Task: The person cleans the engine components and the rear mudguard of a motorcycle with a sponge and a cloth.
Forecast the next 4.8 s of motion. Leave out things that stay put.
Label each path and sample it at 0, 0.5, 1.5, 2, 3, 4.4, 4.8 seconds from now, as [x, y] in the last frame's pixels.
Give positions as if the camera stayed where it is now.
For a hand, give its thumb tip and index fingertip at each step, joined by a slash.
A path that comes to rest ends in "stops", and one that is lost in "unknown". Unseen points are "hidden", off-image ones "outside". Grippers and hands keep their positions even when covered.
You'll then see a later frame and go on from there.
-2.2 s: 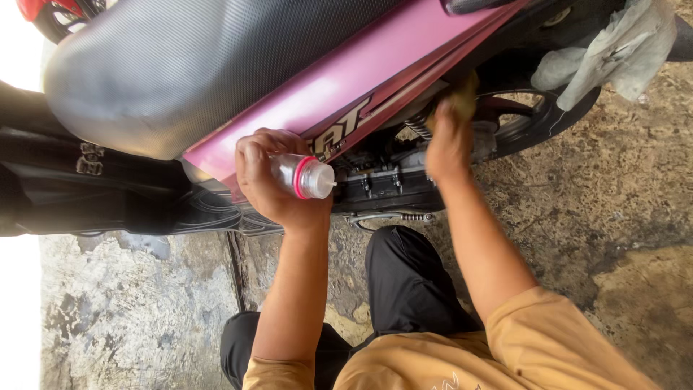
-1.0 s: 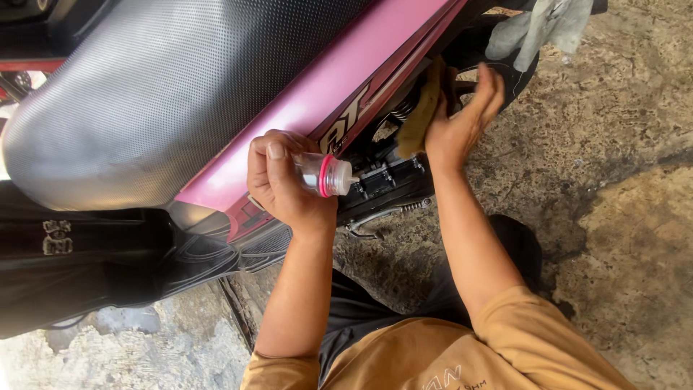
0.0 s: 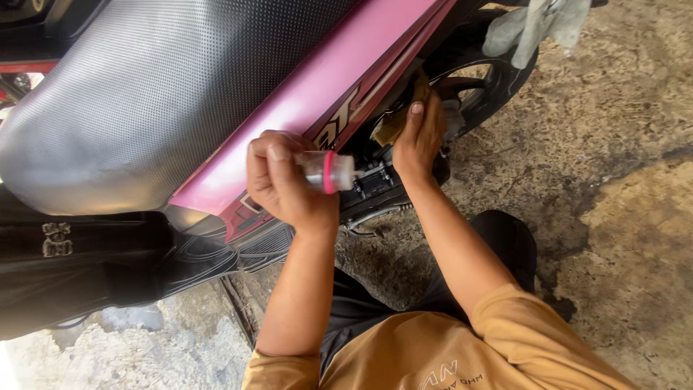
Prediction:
clear plastic bottle with pink ring: [324, 171] [339, 164] [345, 164] [347, 160] [335, 166] [341, 172] [349, 202]
yellow-brown sponge cloth: [401, 114] [406, 108] [411, 132] [435, 118] [413, 125] [398, 128] [423, 157]
left hand: [276, 144]/[292, 156] [294, 139]/[307, 147] [303, 138]/[314, 149] [312, 132]/[319, 143] [297, 143]/[307, 151] [306, 142]/[312, 153] [328, 183]/[324, 185]
right hand: [415, 110]/[425, 91] [411, 87]/[405, 70] [434, 113]/[426, 96] [428, 118]/[427, 114] [462, 116]/[406, 102] [432, 110]/[399, 97] [474, 152]/[473, 128]

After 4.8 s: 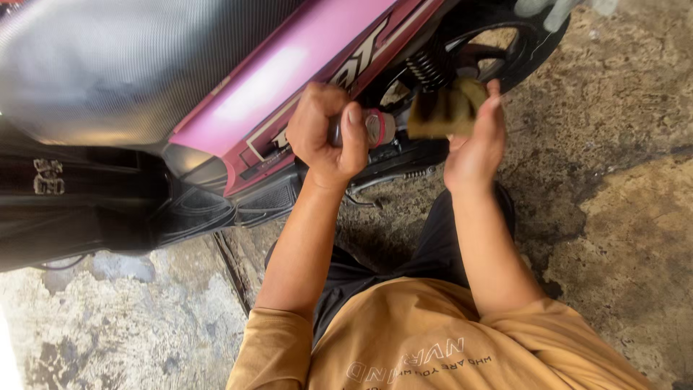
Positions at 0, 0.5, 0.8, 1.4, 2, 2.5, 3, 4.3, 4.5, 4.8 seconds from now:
clear plastic bottle with pink ring: [370, 128] [326, 178] [345, 175] [347, 165] [331, 176] [337, 177] [345, 179] [350, 174] [352, 175] [359, 180]
yellow-brown sponge cloth: [445, 109] [372, 133] [357, 147] [386, 125] [387, 124] [385, 123] [384, 122] [372, 169] [379, 160] [367, 166]
left hand: [351, 103]/[346, 108] [303, 161]/[305, 166] [324, 156]/[324, 162] [329, 143]/[328, 150] [312, 154]/[318, 161] [317, 157]/[323, 163] [325, 159]/[330, 165] [332, 156]/[333, 163] [331, 160]/[333, 165] [337, 161]/[343, 167]
right hand: [501, 103]/[501, 83] [373, 172]/[365, 148] [355, 188]/[345, 165] [368, 177]/[370, 146] [396, 127]/[401, 99] [367, 105]/[370, 94] [386, 127]/[383, 92] [372, 199]/[351, 189] [382, 191]/[362, 182] [358, 203]/[349, 191]

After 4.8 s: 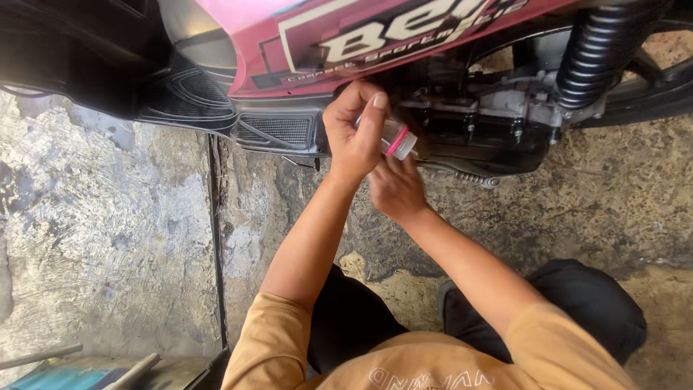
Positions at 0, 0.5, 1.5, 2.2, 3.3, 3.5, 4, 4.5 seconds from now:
clear plastic bottle with pink ring: [393, 138] [324, 164] [412, 125] [372, 130] [322, 169] [330, 175] [340, 179] [348, 179]
yellow-brown sponge cloth: [404, 132] [375, 134] [498, 129] [448, 141] [363, 143] [371, 141] [515, 132] [530, 129]
left hand: [380, 97]/[382, 110] [298, 138]/[302, 148] [431, 99]/[414, 114] [368, 84]/[355, 99] [304, 129]/[314, 142] [315, 136]/[325, 147] [327, 140]/[334, 152] [337, 139]/[341, 154]
right hand: [371, 170]/[368, 150] [350, 169]/[350, 160] [456, 161]/[482, 133] [420, 159]/[423, 149] [354, 167]/[350, 153] [353, 167]/[346, 154] [530, 149]/[528, 151] [520, 139]/[518, 139]

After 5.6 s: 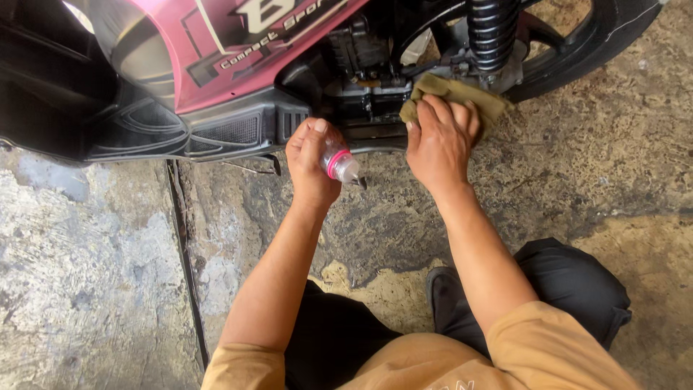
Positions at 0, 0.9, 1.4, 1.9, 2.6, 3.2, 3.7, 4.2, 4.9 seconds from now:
clear plastic bottle with pink ring: [337, 161] [350, 162] [347, 165] [345, 164] [351, 167] [349, 170] [326, 166] [309, 169] [311, 168]
yellow-brown sponge cloth: [455, 103] [402, 164] [383, 164] [372, 169] [460, 159] [490, 139] [415, 136] [354, 170] [337, 157]
left hand: [319, 123]/[326, 137] [336, 125]/[343, 139] [333, 128]/[341, 141] [332, 128]/[339, 140] [337, 129]/[344, 141] [337, 133]/[344, 145] [308, 128]/[319, 137] [286, 133]/[299, 144] [290, 130]/[302, 142]
right hand: [415, 120]/[424, 104] [434, 160]/[426, 157] [378, 170]/[373, 157] [367, 170]/[367, 159] [475, 155]/[472, 131] [438, 140]/[427, 135] [353, 143]/[354, 146] [324, 188]/[323, 177] [364, 157]/[354, 157]

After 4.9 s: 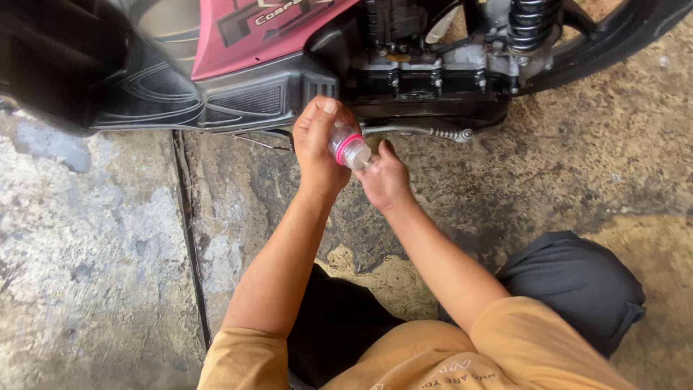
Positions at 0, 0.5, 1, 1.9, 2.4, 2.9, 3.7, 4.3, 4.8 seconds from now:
clear plastic bottle with pink ring: [346, 146] [308, 136] [357, 141] [383, 131] [382, 129] [386, 117] [388, 62] outside outside
yellow-brown sponge cloth: [359, 140] [348, 130] [405, 143] [490, 37] [476, 69] [418, 71] outside outside outside
left hand: [329, 103]/[339, 117] [280, 95]/[296, 110] [340, 99]/[349, 111] [371, 87]/[376, 99] [369, 87]/[375, 103] [366, 75]/[374, 90] [346, 4]/[364, 34] outside outside
right hand: [390, 142]/[378, 141] [369, 135]/[355, 123] [436, 142]/[424, 130] [459, 85]/[465, 82] [434, 94]/[472, 56] [380, 112]/[395, 68] outside outside outside

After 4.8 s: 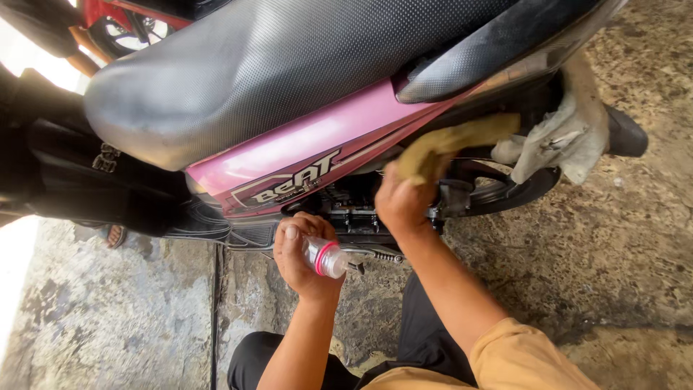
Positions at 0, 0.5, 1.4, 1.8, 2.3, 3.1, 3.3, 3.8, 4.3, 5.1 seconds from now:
clear plastic bottle with pink ring: [324, 256] [325, 270] [326, 243] [265, 238] [243, 226] [308, 203] [341, 203] [364, 195] [380, 211] [388, 203]
yellow-brown sponge cloth: [446, 146] [459, 134] [424, 132] [313, 124] [310, 143] [525, 105] [501, 121] [521, 107] [499, 111] [439, 159]
left hand: [291, 230]/[308, 236] [295, 247]/[309, 253] [292, 223]/[309, 227] [224, 226]/[247, 225] [204, 213]/[224, 213] [281, 171]/[298, 179] [318, 167]/[333, 175] [345, 157]/[356, 171] [359, 171]/[373, 184] [366, 172]/[377, 179]
right hand: [390, 159]/[412, 138] [443, 145]/[466, 123] [377, 170]/[402, 131] [276, 174]/[275, 144] [278, 187]/[280, 153] [479, 117]/[457, 136] [446, 137]/[430, 159] [485, 119]/[512, 110] [449, 124]/[469, 99] [415, 186]/[426, 163]

